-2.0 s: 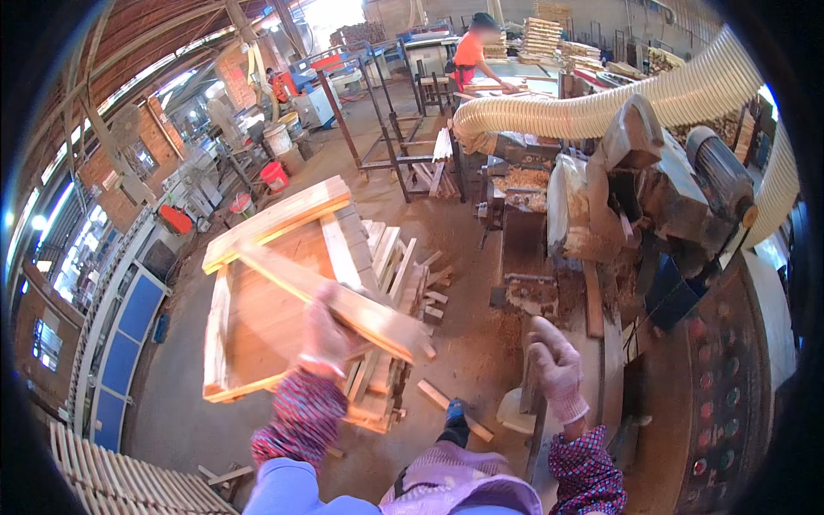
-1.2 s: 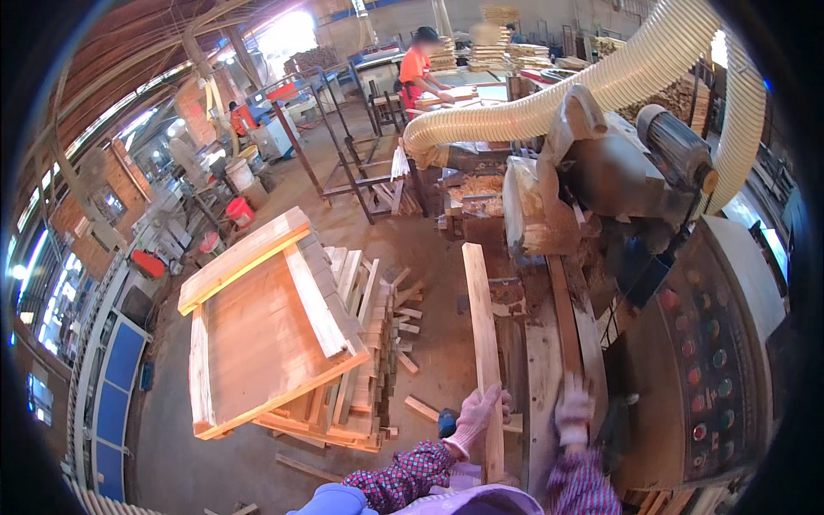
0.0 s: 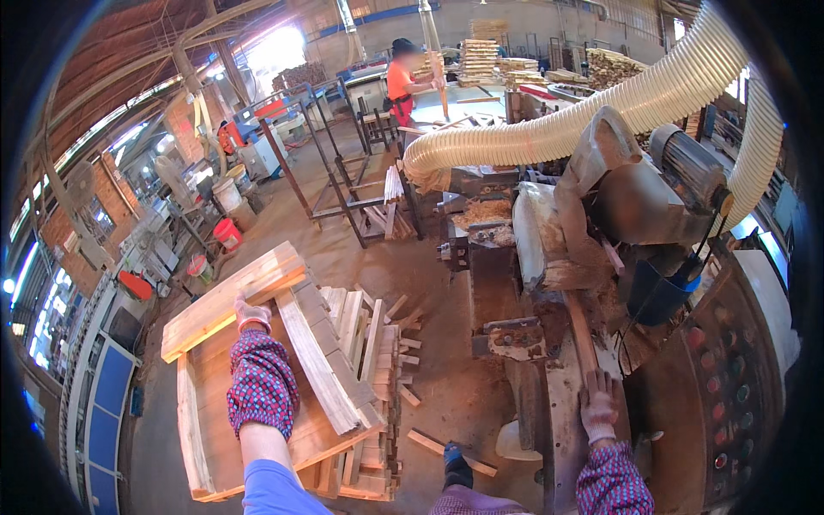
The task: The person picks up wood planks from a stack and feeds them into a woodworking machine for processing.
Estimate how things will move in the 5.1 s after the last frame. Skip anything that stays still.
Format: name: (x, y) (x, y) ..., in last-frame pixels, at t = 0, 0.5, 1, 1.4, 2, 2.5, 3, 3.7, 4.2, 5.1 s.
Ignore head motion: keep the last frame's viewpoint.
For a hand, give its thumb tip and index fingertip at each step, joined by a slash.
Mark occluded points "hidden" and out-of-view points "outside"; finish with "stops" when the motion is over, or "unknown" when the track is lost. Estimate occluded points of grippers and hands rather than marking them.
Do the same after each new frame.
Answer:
wooden plank: (582, 337) (624, 356) hidden hidden hidden hidden hidden hidden hidden hidden
wooden plank: (237, 313) (382, 379) (598, 410) (600, 350) hidden hidden hidden hidden hidden hidden
wooden plank: (233, 304) (371, 395) (493, 400) (488, 388) (587, 393) (586, 335) (635, 347) hidden hidden hidden
wooden plank: hidden hidden hidden hidden (236, 291) (251, 310) (488, 411) (597, 351) hidden hidden
wooden plank: hidden hidden hidden hidden hidden (248, 301) (511, 445) (508, 406) (594, 416) (594, 337)
wooden plank: hidden hidden hidden hidden hidden (244, 285) (244, 285) (244, 285) (244, 285) (312, 364)
wooden plank: hidden hidden hidden hidden hidden (239, 279) (239, 279) (239, 279) (239, 279) (302, 366)
left hand: (252, 288)/(251, 287) (412, 416)/(423, 406) (508, 420)/(506, 423) (507, 401)/(505, 404) (223, 275)/(239, 288) (248, 290)/(255, 286) (468, 433)/(485, 423) (514, 424)/(512, 423) (242, 267)/(260, 288) (305, 368)/(327, 351)
right hand: (584, 392)/(593, 370) (493, 508)/(512, 449) (577, 492)/(594, 473) (562, 420)/(567, 392) (580, 476)/(598, 454) (577, 372)/(588, 351) outside/(520, 479) (554, 442)/(566, 410) (584, 499)/(599, 478) (493, 419)/(498, 379)

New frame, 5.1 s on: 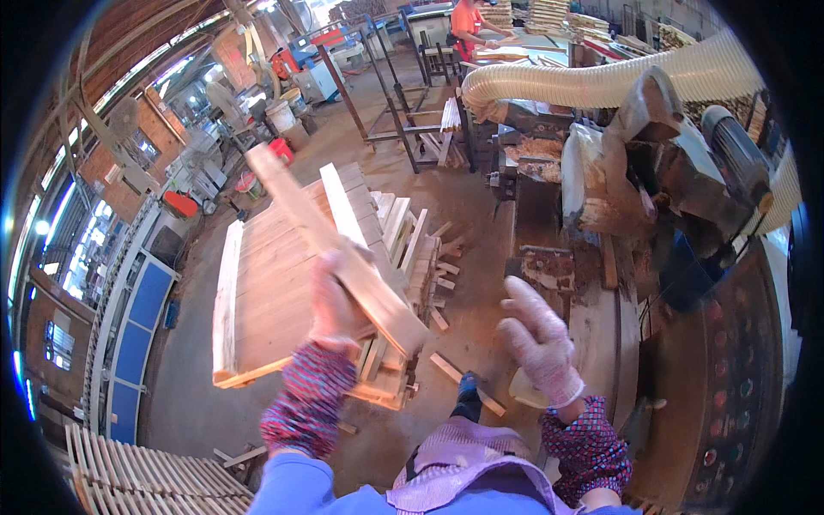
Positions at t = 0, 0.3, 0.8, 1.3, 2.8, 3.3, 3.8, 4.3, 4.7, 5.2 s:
wooden plank: (340, 247) (524, 328) (612, 296) (618, 277) hidden hidden hidden hidden hidden hidden
wooden plank: (330, 255) (485, 302) (514, 328) (574, 350) hidden hidden hidden hidden hidden hidden
wooden plank: (339, 206) (339, 206) (339, 206) (339, 206) (614, 318) (609, 287) hidden hidden hidden hidden
wooden plank: (346, 203) (346, 203) (346, 203) (346, 203) (544, 345) (557, 350) (604, 351) (602, 288) hidden hidden
wooden plank: (230, 296) (230, 296) (230, 296) (230, 296) (230, 296) (230, 296) (230, 296) (335, 293) (595, 387) (611, 289)
wooden plank: (221, 296) (221, 296) (221, 296) (221, 296) (221, 296) (221, 296) (221, 296) (322, 298) (521, 325) (508, 308)
left hand: (332, 256)/(355, 244) (494, 339)/(499, 330) (520, 352)/(521, 350) (525, 345)/(512, 296) (524, 392)/(535, 359) (533, 419)/(526, 378) (236, 310)/(212, 303) (328, 327)/(357, 324) (523, 366)/(530, 353) (527, 356)/(527, 341)
right hand: (504, 325)/(513, 288) (510, 438)/(544, 394) (604, 360)/(615, 344) (543, 447)/(577, 415) (595, 373)/(607, 354) (528, 448)/(559, 414) (587, 430)/(601, 409) (546, 329)/(541, 313) (555, 475)/(580, 454) (607, 328)/(613, 312)

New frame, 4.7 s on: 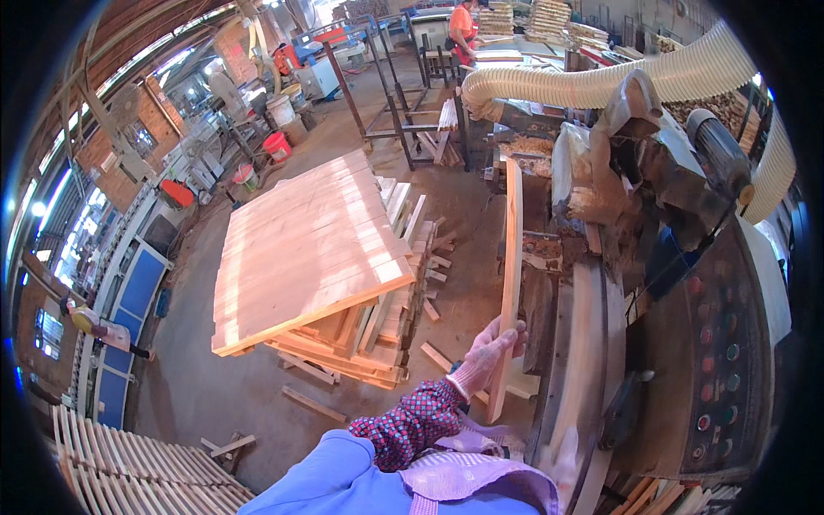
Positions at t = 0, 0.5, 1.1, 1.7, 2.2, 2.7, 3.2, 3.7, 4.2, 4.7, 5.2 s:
wooden plank: (582, 360) (597, 273) hidden hidden hidden hidden hidden hidden hidden hidden hidden
wooden plank: (511, 291) (499, 279) (591, 351) (590, 269) hidden hidden hidden hidden hidden hidden hidden
wooden plank: hidden (307, 316) (307, 316) (305, 363) (541, 347) (596, 267) (580, 243) hidden hidden hidden hidden
wooden plank: hidden hidden (302, 307) (307, 349) (441, 302) (477, 293) (571, 360) (598, 265) (581, 255) hidden hidden
wooden plank: hidden hidden hidden hidden hidden hidden (316, 298) (316, 298) (344, 327) (582, 355) (589, 267)
wooden plank: hidden hidden hidden hidden hidden hidden hidden (312, 288) (348, 318) (488, 293) (462, 279)
left hand: (513, 331)/(520, 321) (517, 325)/(517, 312) (324, 314)/(337, 309) (377, 361)/(362, 348) (446, 335)/(469, 328) (487, 325)/(491, 321) (350, 293)/(354, 294) (336, 277)/(342, 284) (435, 366)/(421, 339) (512, 345)/(509, 341) (502, 319)/(493, 315)
right hand: (546, 450)/(570, 429) (594, 310)/(599, 296) (573, 421)/(586, 396) (564, 292)/(562, 279) (533, 443)/(558, 417) (590, 310)/(600, 296) (549, 445)/(572, 422) (597, 307)/(602, 291) (475, 403)/(470, 352) (558, 443)/(576, 421) (538, 342)/(537, 320)

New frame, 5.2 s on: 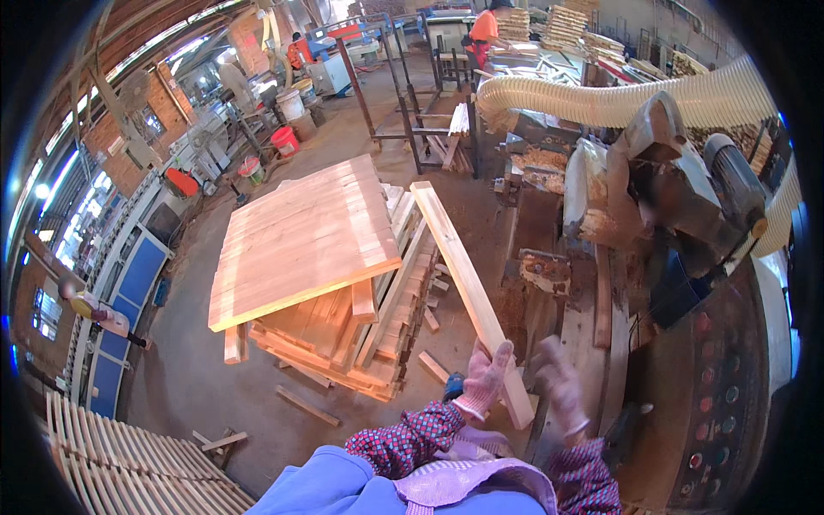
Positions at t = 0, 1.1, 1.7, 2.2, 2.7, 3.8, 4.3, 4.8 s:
wooden plank: (471, 301) (601, 296) hidden hidden hidden hidden hidden hidden
wooden plank: (306, 294) (329, 348) (589, 367) (601, 289) hidden hidden hidden hidden
wooden plank: hidden (334, 333) (501, 322) (492, 289) (599, 331) hidden hidden hidden
wooden plank: hidden hidden hidden (303, 280) (303, 280) (584, 379) (593, 294) hidden
wooden plank: hidden hidden hidden hidden (302, 271) (463, 315) (452, 314) (599, 372)
left hand: (509, 345)/(500, 338) (371, 353)/(372, 341) (513, 362)/(511, 365) (521, 351)/(514, 342) (307, 261)/(318, 257) (484, 339)/(484, 339) (480, 332)/(478, 334) (320, 260)/(305, 265)
right hand: (543, 370)/(544, 346) (537, 361)/(550, 327) (564, 447)/(578, 428) (507, 414)/(526, 375) (580, 408)/(594, 389) (567, 438)/(583, 416) (542, 356)/(544, 324) (560, 452)/(579, 426)

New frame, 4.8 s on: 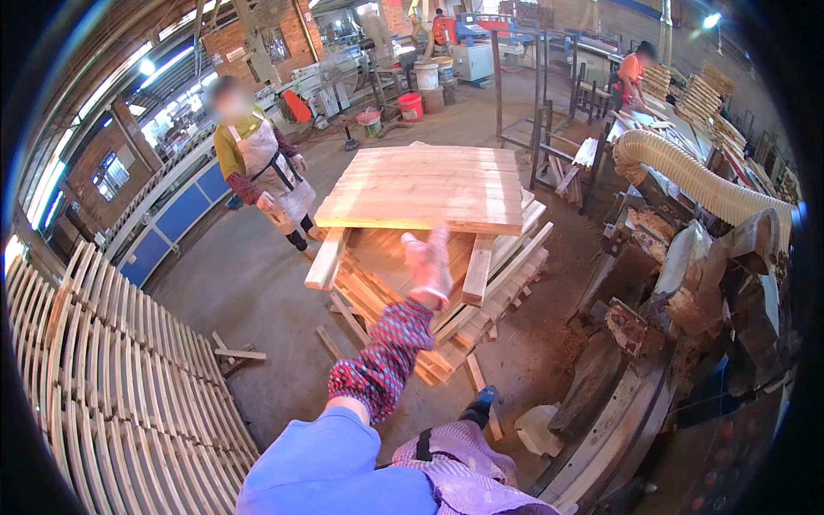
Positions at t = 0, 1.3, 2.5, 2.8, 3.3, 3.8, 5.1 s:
wooden plank: (417, 224) (555, 343) (686, 348) hidden hidden hidden hidden
wooden plank: (418, 214) (491, 325) (579, 330) (605, 449) (665, 361) (704, 350) hidden
wooden plank: hidden hidden (427, 213) (427, 213) (423, 224) (501, 303) (669, 359)
wooden plank: hidden hidden hidden (420, 203) (418, 216) (499, 294) (554, 321)
left hand: (442, 229)/(420, 228) (493, 320)/(510, 323) (553, 356)/(553, 318) (419, 201)/(413, 199) (419, 212)/(431, 209) (488, 294)/(495, 289) (570, 366)/(564, 372)
right hand: (562, 496)/(590, 478) (525, 459)/(559, 429) (531, 454)/(572, 429) (540, 504)/(569, 502) (636, 386)/(650, 374) (580, 351)/(610, 299) (526, 429)/(564, 392)

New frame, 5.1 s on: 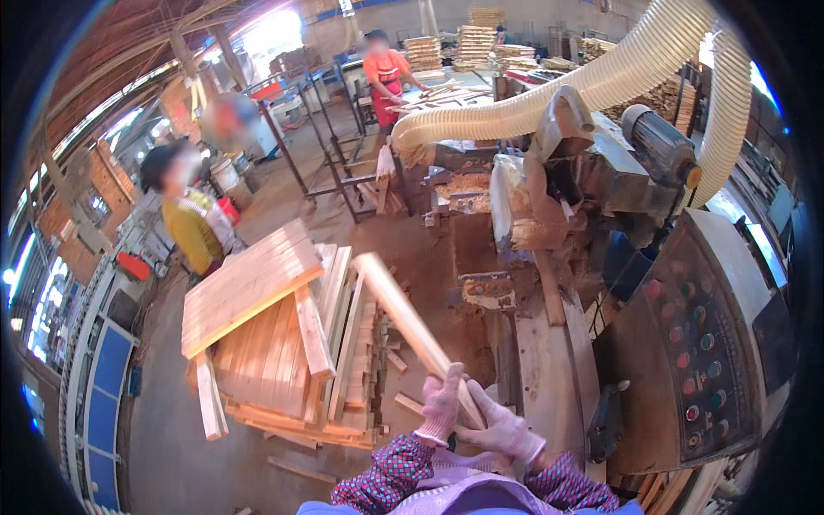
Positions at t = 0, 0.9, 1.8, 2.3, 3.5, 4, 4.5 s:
wooden plank: (417, 337) (560, 284) hidden hidden hidden hidden hidden
wooden plank: (252, 310) (269, 311) (563, 372) (557, 290) hidden hidden hidden
wooden plank: hidden (266, 302) (440, 362) (434, 342) (554, 276) hidden hidden
wooden plank: hidden hidden hidden (259, 295) (294, 338) (530, 383) (560, 297)
wooden plank: hidden hidden hidden hidden (296, 329) (434, 361) (437, 353)
left hand: (457, 364)/(459, 369) (273, 294)/(283, 289) (453, 371)/(457, 375) (464, 361)/(463, 365) (298, 336)/(311, 329) (446, 371)/(450, 375) (452, 369)/(454, 371)
right hand: (461, 435)/(472, 384) (553, 318)/(563, 298) (550, 453)/(572, 430) (486, 402)/(495, 367) (473, 356)/(476, 326) (522, 476)/(541, 453) (558, 347)/(565, 332)

